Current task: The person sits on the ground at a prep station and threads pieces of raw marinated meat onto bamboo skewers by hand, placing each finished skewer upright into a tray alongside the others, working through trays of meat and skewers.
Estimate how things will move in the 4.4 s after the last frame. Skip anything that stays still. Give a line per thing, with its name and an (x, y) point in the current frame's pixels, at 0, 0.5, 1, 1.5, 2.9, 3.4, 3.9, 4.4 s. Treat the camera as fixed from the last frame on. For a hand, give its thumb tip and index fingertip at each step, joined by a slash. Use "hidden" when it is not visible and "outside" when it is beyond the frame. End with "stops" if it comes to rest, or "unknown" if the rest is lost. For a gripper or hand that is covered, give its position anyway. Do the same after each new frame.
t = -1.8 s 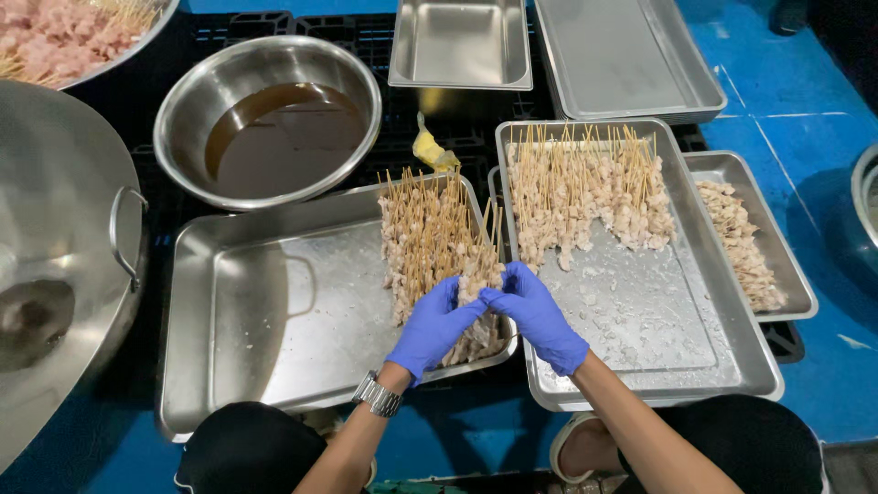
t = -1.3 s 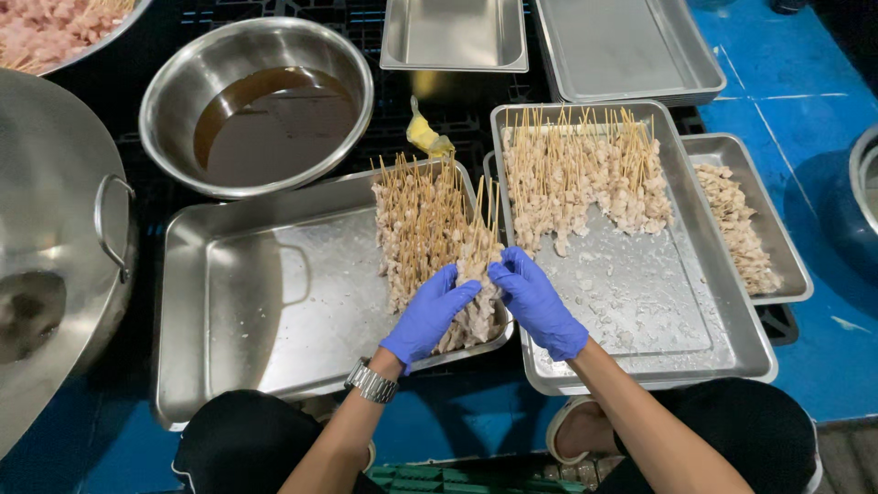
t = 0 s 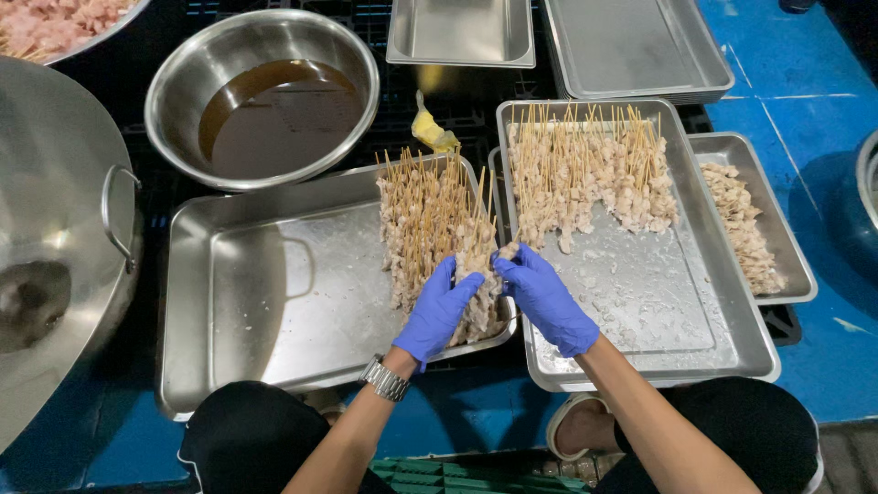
bunch of meat skewers: (475, 252) (474, 250) (480, 259) (471, 264) (481, 263) (484, 264) (496, 266) (509, 274)
meat skewer: (508, 252) (505, 259) (515, 270) (536, 266) hidden hidden hidden hidden
meat skewer: hidden hidden hidden hidden (517, 291) (563, 279) hidden hidden
left hand: (476, 278)/(463, 254) (475, 277)/(473, 263) (480, 284)/(468, 268) (464, 280)/(456, 265) (480, 279)/(485, 268) (483, 281)/(486, 267) (495, 300)/(488, 274) (513, 307)/(497, 280)
right hand: (501, 263)/(496, 261) (499, 279)/(495, 263) (504, 292)/(503, 284) (531, 266)/(523, 266) (512, 278)/(503, 270) (569, 282)/(574, 268) (540, 283)/(547, 265) (518, 283)/(512, 271)

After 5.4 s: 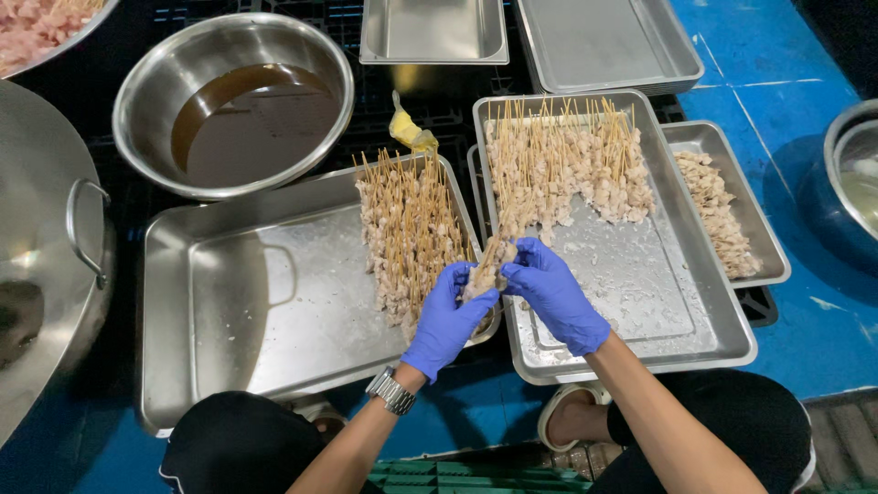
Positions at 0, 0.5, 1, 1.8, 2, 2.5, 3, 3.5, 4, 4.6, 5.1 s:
bunch of meat skewers: (488, 266) (479, 256) (495, 277) (471, 280) (472, 279) (473, 283) (470, 282) (460, 284) (457, 279) (448, 310) (462, 282)
meat skewer: hidden hidden hidden (495, 273) (487, 275) (488, 279) (483, 282) (492, 284) (511, 273) (563, 269) (566, 261)
left hand: (492, 296)/(475, 268) (478, 284)/(473, 264) (501, 307)/(481, 282) (474, 281)/(470, 266) (488, 290)/(480, 279) (485, 287)/(480, 279) (476, 282)/(473, 276) (478, 282)/(474, 276) (466, 275)/(466, 269) (439, 276)/(446, 278) (466, 286)/(471, 266)
right hand: (508, 267)/(503, 248) (524, 262)/(520, 250) (504, 275)/(496, 263) (500, 285)/(487, 267) (495, 291)/(488, 273) (490, 292)/(488, 279) (493, 272)/(487, 268) (501, 266)/(497, 268) (498, 272)/(487, 263) (558, 284)/(572, 272) (472, 308)/(472, 291)

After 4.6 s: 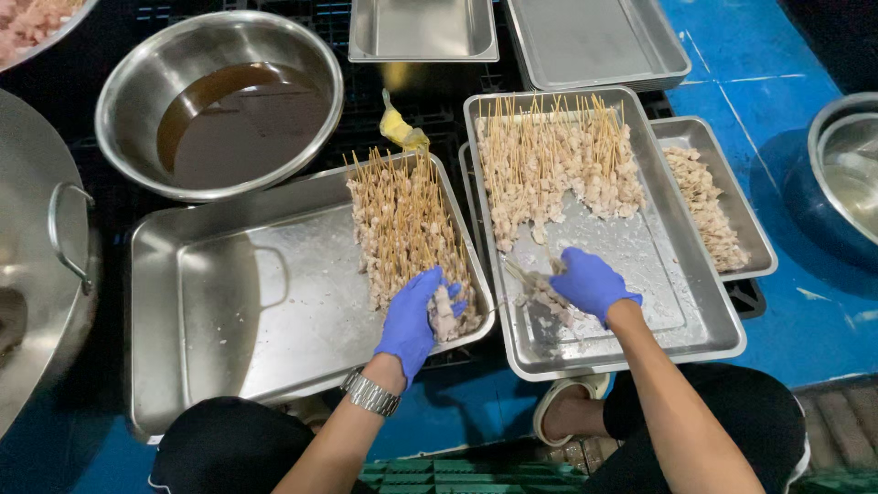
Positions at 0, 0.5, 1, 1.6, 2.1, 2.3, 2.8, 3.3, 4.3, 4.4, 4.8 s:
bunch of meat skewers: (443, 309) (456, 281) (468, 277) (471, 272) (470, 269) (469, 273) (460, 269) (446, 279) (411, 285) (402, 288) (377, 301)
handful of meat skewers: (554, 301) (554, 301) (554, 301) (554, 301) (554, 301) (554, 301) (554, 301) (548, 294) (543, 287) (542, 288) (557, 271)
left hand: (433, 276)/(441, 277) (461, 285)/(465, 264) (474, 289)/(465, 271) (466, 281)/(471, 279) (464, 279)/(471, 271) (464, 279)/(467, 272) (460, 276)/(466, 267) (431, 259)/(449, 255) (401, 256)/(411, 256) (397, 258)/(405, 257) (386, 303)/(373, 287)
right hand: (552, 281)/(565, 268) (467, 307)/(466, 290) (473, 292)/(481, 280) (483, 287)/(477, 282) (486, 284)/(477, 277) (477, 291)/(472, 278) (486, 282)/(484, 273) (514, 247)/(495, 240) (534, 309)/(557, 280) (537, 307)/(556, 284) (555, 291)/(579, 275)

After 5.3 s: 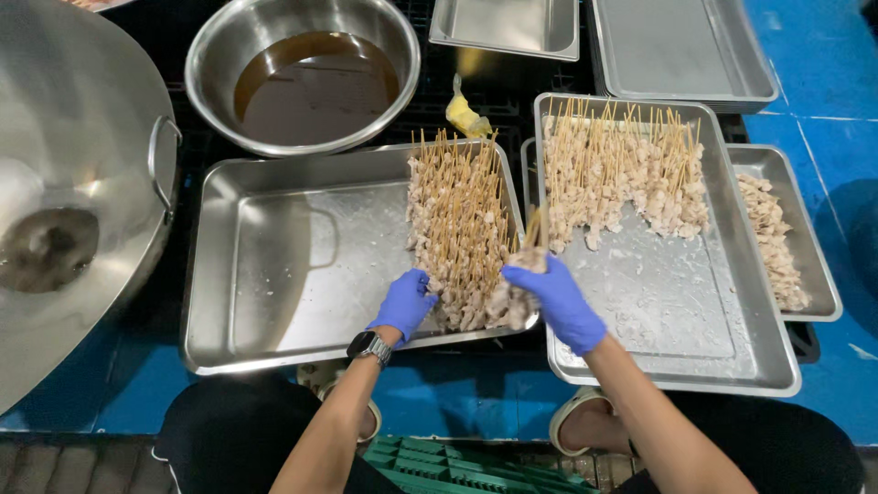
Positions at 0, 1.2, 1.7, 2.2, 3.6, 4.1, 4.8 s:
handful of meat skewers: (523, 274) (471, 297) (475, 304) (469, 303) (490, 303) stops
left hand: (438, 294)/(428, 276) (443, 309)/(447, 292) (448, 315)/(465, 298) (445, 312)/(459, 297) (457, 316)/(458, 302) (474, 319)/(476, 310) (444, 311)/(445, 303)
right hand: (512, 276)/(510, 279) (459, 308)/(463, 292) (487, 300)/(490, 280) (475, 300)/(470, 281) (511, 296)/(507, 280) (523, 279)/(518, 264) (534, 267)/(533, 252)

